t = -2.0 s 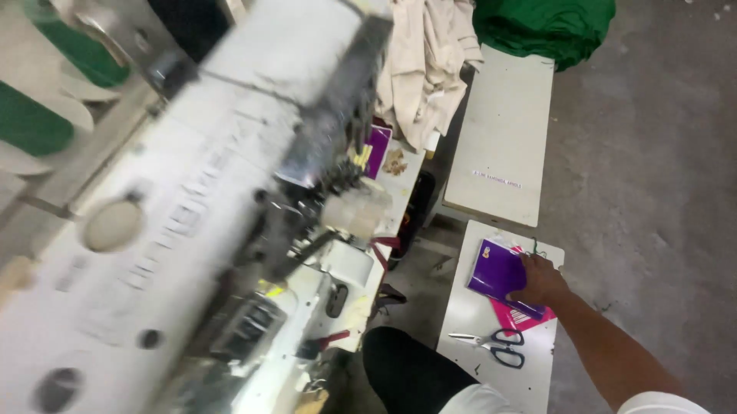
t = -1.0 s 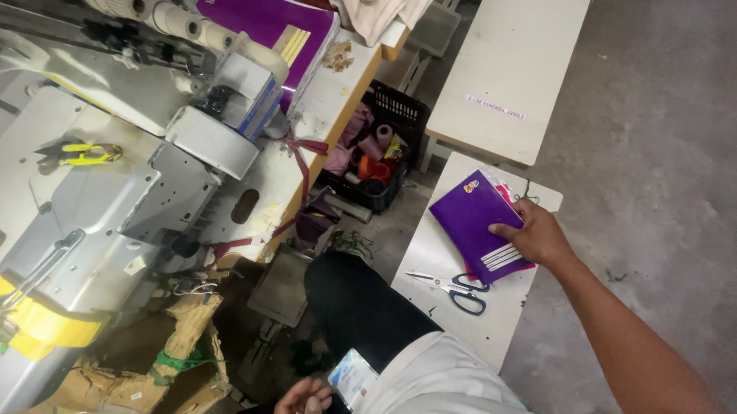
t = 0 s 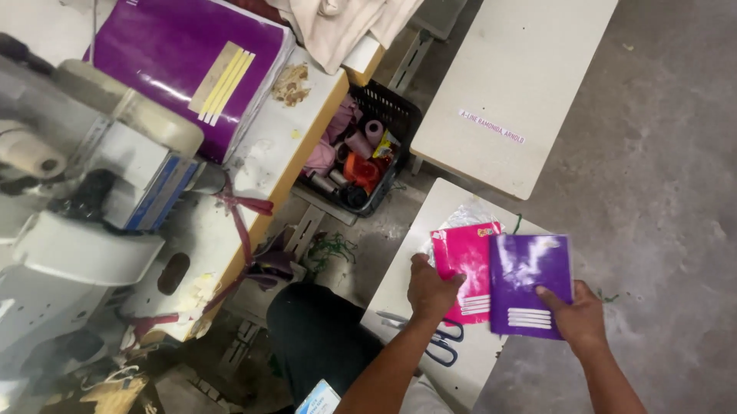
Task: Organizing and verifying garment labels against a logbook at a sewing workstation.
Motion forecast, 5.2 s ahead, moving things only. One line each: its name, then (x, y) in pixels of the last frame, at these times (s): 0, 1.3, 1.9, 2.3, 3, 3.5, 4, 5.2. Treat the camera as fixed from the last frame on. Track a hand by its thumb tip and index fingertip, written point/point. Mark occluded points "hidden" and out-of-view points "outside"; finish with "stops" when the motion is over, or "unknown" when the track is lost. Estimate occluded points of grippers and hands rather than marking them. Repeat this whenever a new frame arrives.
small purple notebook: (531, 285) (494, 265) (372, 392) stops
pink logbook: (466, 271) outside outside outside outside outside outside outside
clear plastic bag: (463, 217) (356, 305) outside outside outside outside (252, 409) outside
bunch of white garment labels: hidden (402, 301) outside outside outside outside (267, 356) outside
left hand: (463, 275)/(428, 259) (312, 368)/(324, 342) outside outside outside outside outside outside
right hand: (539, 288)/(552, 289) (497, 275)/(521, 265) (266, 401)/(258, 378) outside (261, 400)/(277, 399) (236, 405)/(256, 397) (251, 355)/(263, 349) (225, 400)/(239, 393)

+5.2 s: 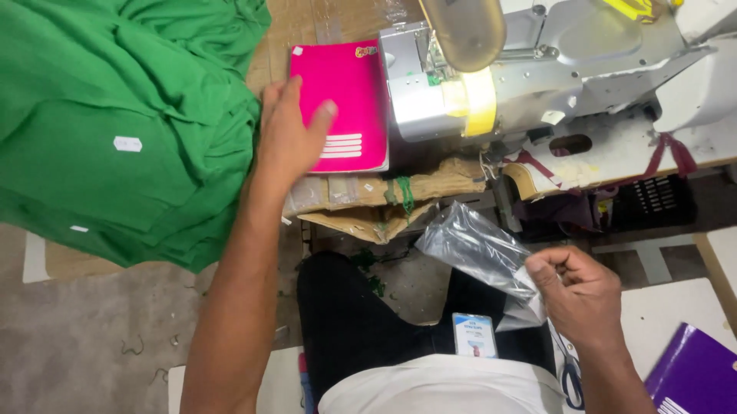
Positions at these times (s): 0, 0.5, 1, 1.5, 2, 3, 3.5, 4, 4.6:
pink logbook: (339, 107) (341, 99) (337, 112) (300, 127) (311, 89) (306, 98) stops
clear plastic bag: (484, 259) (496, 267) (500, 267) (480, 267) (486, 273) (430, 281) (373, 290) (397, 296) (358, 278)
bunch of white garment labels: (525, 287) (534, 292) (539, 295) (518, 294) (518, 296) (443, 294) (409, 305) (411, 302) (378, 273)
left hand: (333, 113)/(300, 75) (351, 166)/(335, 137) (298, 174)/(297, 165) (304, 207)/(314, 204) (291, 154)/(307, 165) (427, 284)/(420, 257) (321, 279)/(327, 271) (349, 280)/(354, 254) (325, 266)/(320, 248)
right hand: (533, 259)/(532, 265) (533, 265)/(533, 270) (536, 267)/(536, 269) (514, 266)/(515, 269) (513, 270)/(514, 273) (451, 278)/(451, 276) (437, 315)/(435, 317) (441, 303)/(438, 305) (435, 294)/(434, 290)

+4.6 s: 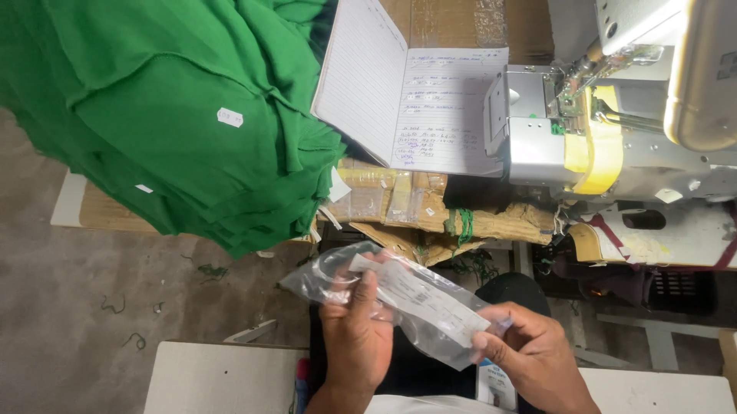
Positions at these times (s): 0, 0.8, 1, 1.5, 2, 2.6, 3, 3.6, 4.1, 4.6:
clear plastic bag: (397, 299) (405, 306) (424, 309) (430, 313) (448, 324) (473, 360) (435, 371) (453, 368) (462, 360) (458, 369)
bunch of white garment labels: (420, 299) (419, 291) (424, 297) (435, 301) (458, 314) (472, 375) (427, 395) (436, 393) (450, 388) (429, 385)
left hand: (372, 280)/(368, 260) (424, 311)/(408, 271) (446, 325)/(435, 281) (463, 330)/(464, 325) (438, 326)/(431, 307) (428, 399)/(445, 363) (392, 412)/(410, 370) (431, 375)/(433, 382) (436, 377)/(436, 382) (424, 368)/(422, 372)
right hand: (473, 333)/(469, 328) (476, 328)/(474, 326) (479, 325)/(477, 325) (467, 328)/(464, 329) (454, 362)/(450, 360) (513, 381)/(473, 317) (492, 364)/(490, 350) (495, 360)/(502, 333) (518, 351)/(511, 329) (520, 362)/(522, 358)

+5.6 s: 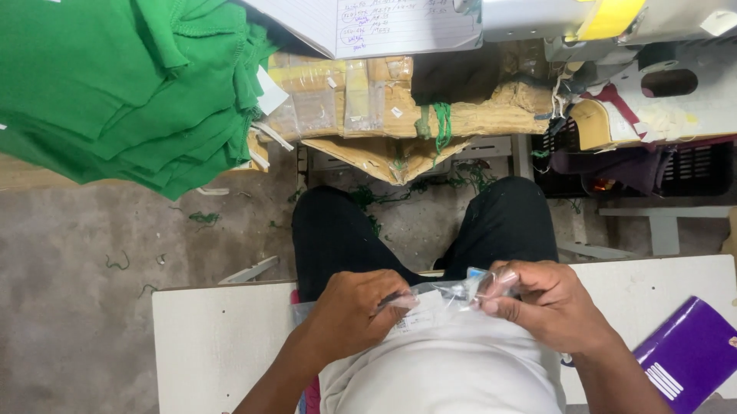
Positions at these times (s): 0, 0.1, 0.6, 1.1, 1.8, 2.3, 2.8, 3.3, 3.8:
clear plastic bag: (443, 301) (444, 299) (452, 294) (391, 297) (420, 287) (431, 281) (441, 279) (445, 280) (436, 292)
bunch of white garment labels: (420, 314) (421, 317) (376, 310) (338, 304) (403, 302) (410, 292) (422, 294) (425, 296) (424, 304)
left hand: (408, 303)/(407, 299) (411, 305)/(406, 306) (455, 283)/(456, 278) (440, 277)/(442, 265) (384, 301)/(383, 294) (408, 295)/(396, 282) (427, 297)/(421, 275) (431, 295)/(418, 292) (414, 299)/(424, 288)
right hand: (484, 305)/(486, 305) (488, 300)/(485, 298) (469, 314)/(451, 290) (429, 307)/(411, 296) (432, 311)/(427, 266) (434, 301)/(435, 256) (443, 287)/(449, 256) (442, 294)/(446, 260) (454, 285)/(457, 265)

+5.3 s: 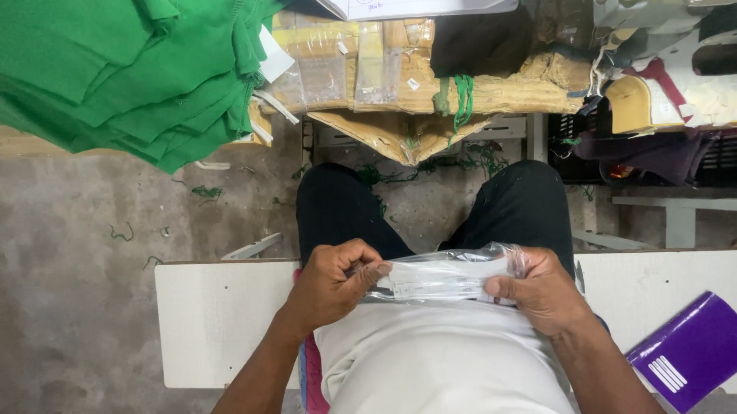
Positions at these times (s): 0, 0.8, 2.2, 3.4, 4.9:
clear plastic bag: (443, 276) (440, 270) (388, 289) (372, 254) (366, 265)
bunch of white garment labels: (440, 279) (452, 272) (455, 281) (467, 293) (514, 267)
left hand: (385, 263)/(384, 276) (383, 266)/(380, 271) (310, 276)/(308, 276) (461, 317)/(446, 276) (349, 282)/(349, 280)
right hand: (482, 284)/(486, 275) (487, 279)/(493, 275) (497, 288)/(493, 282) (488, 297)/(481, 287) (549, 266)/(543, 259)

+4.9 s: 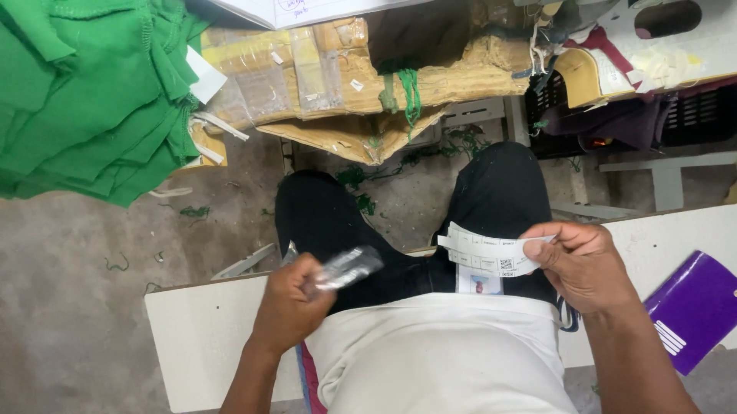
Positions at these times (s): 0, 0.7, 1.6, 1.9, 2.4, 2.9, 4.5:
clear plastic bag: (343, 270) (369, 227) (380, 254) (365, 252) (348, 256) (289, 257) hidden
bunch of white garment labels: (493, 253) (455, 285) (412, 272) (398, 263) (381, 264) (327, 249) hidden
left hand: (328, 289)/(327, 288) (381, 239)/(374, 229) (409, 281)/(424, 276) (397, 268)/(412, 260) (380, 271)/(395, 266) (332, 260)/(345, 251) unknown
right hand: (527, 248)/(521, 241) (479, 280)/(471, 281) (433, 194)/(410, 186) (430, 190)/(412, 174) (428, 190)/(421, 168) (355, 143)/(352, 109) (298, 242)/(292, 214)

